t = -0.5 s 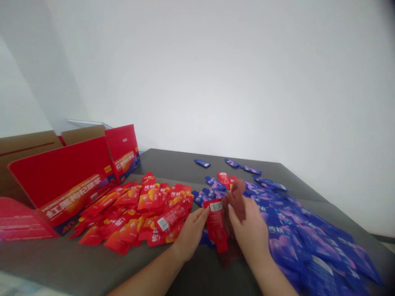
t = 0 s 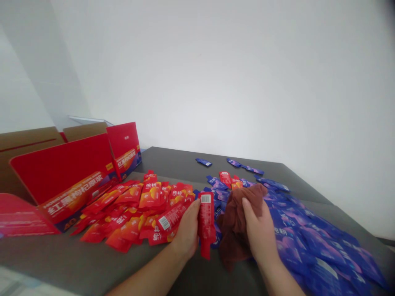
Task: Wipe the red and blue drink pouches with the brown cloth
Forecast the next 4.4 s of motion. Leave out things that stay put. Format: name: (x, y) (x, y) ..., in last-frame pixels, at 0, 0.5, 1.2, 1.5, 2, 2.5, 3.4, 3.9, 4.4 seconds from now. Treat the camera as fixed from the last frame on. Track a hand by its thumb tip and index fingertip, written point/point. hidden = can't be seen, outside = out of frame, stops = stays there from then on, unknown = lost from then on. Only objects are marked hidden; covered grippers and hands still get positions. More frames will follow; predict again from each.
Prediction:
brown cloth: (236, 220) (214, 228) (220, 227) (226, 226) (235, 238) (231, 230) (232, 236) (219, 250) (216, 240)
red drink pouch: (207, 220) (193, 216) (178, 211) (173, 210) stops
red drink pouch: (236, 183) (236, 183) (236, 183) (236, 183) (234, 185) (230, 177) (224, 163) (200, 191) (193, 187)
red drink pouch: (225, 178) (225, 178) (225, 178) (225, 178) (225, 178) (224, 176) (231, 177) (208, 213) (203, 207)
right hand: (242, 201)/(244, 192) (226, 228)/(216, 212) (229, 216)/(225, 202) (231, 206)/(223, 209) (231, 180)/(235, 178) (224, 180)/(227, 178) (226, 167)/(227, 168) (210, 200)/(208, 193) (235, 250)/(222, 226)

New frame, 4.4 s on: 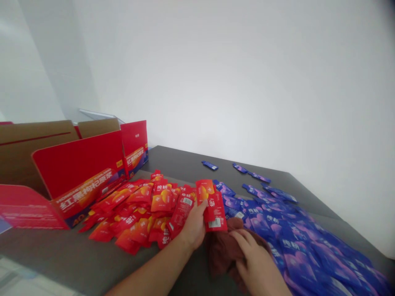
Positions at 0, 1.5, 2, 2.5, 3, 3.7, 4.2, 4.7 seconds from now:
brown cloth: (227, 249) (241, 218) (249, 255) (247, 246) (249, 230) (261, 228) (244, 226) (241, 219)
red drink pouch: (205, 192) hidden (240, 219) (219, 204) (205, 208) (185, 214) stops
red drink pouch: (215, 214) (229, 251) (232, 250) (231, 254) (231, 254) (237, 242) (243, 202) (247, 211)
left hand: (209, 199)/(209, 197) (234, 227)/(237, 218) (231, 219)/(234, 219) (215, 205)/(215, 203) (176, 207)/(180, 198) (234, 264)/(224, 229) (231, 224)/(234, 219) (231, 228)/(234, 222)
right hand: (246, 261)/(232, 234) (234, 233)/(230, 217) (247, 228)/(242, 209) (243, 230)/(237, 219) (259, 217)/(253, 206) (278, 213)/(269, 204) (238, 239)/(235, 224) (235, 233)/(233, 223)

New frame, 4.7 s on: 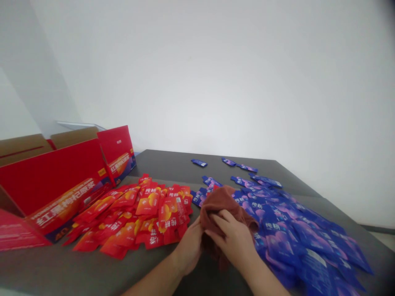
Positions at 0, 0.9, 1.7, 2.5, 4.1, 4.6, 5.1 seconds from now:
brown cloth: (221, 210) (236, 244) (229, 217) (223, 230) hidden hidden hidden
red drink pouch: (216, 201) (223, 216) (207, 247) hidden hidden hidden hidden
left hand: (212, 219)/(217, 214) (217, 228)/(222, 233) (208, 241)/(217, 240) (159, 230)/(168, 214) (152, 215)/(158, 203) (186, 232)/(193, 210) (242, 229)/(230, 205)
right hand: (218, 224)/(216, 215) (242, 205)/(233, 199) (219, 226)/(217, 216) (219, 218)/(217, 212) unknown

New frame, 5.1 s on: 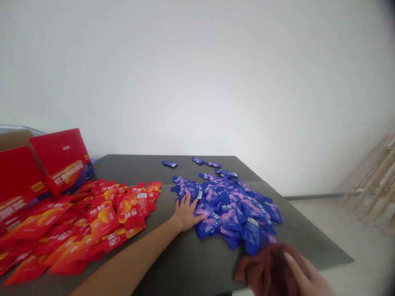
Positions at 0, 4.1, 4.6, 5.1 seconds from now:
brown cloth: hidden (260, 260) (243, 283) outside
left hand: (206, 217)/(197, 199) (190, 169)/(190, 165) (136, 264)/(146, 253) (158, 283)/(169, 253)

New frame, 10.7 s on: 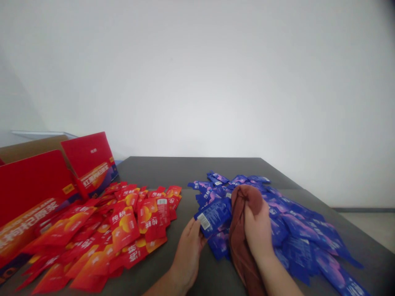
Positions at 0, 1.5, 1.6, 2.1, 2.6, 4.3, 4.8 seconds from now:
brown cloth: (243, 229) (247, 224) (255, 220) (241, 227) (241, 231) hidden outside
blue drink pouch: (214, 215) (216, 213) (211, 211) (224, 233) (226, 237) (185, 285) (185, 285)
blue drink pouch: hidden hidden hidden hidden hidden (233, 252) outside
left hand: (203, 217)/(210, 216) (215, 229)/(220, 236) (209, 223)/(217, 224) (221, 237)/(226, 240) (222, 241)/(227, 248) (222, 262)/(231, 252) outside
right hand: (246, 202)/(250, 195) (257, 205)/(259, 196) (255, 212)/(263, 201) (241, 203)/(242, 196) (234, 203)/(234, 197) unknown

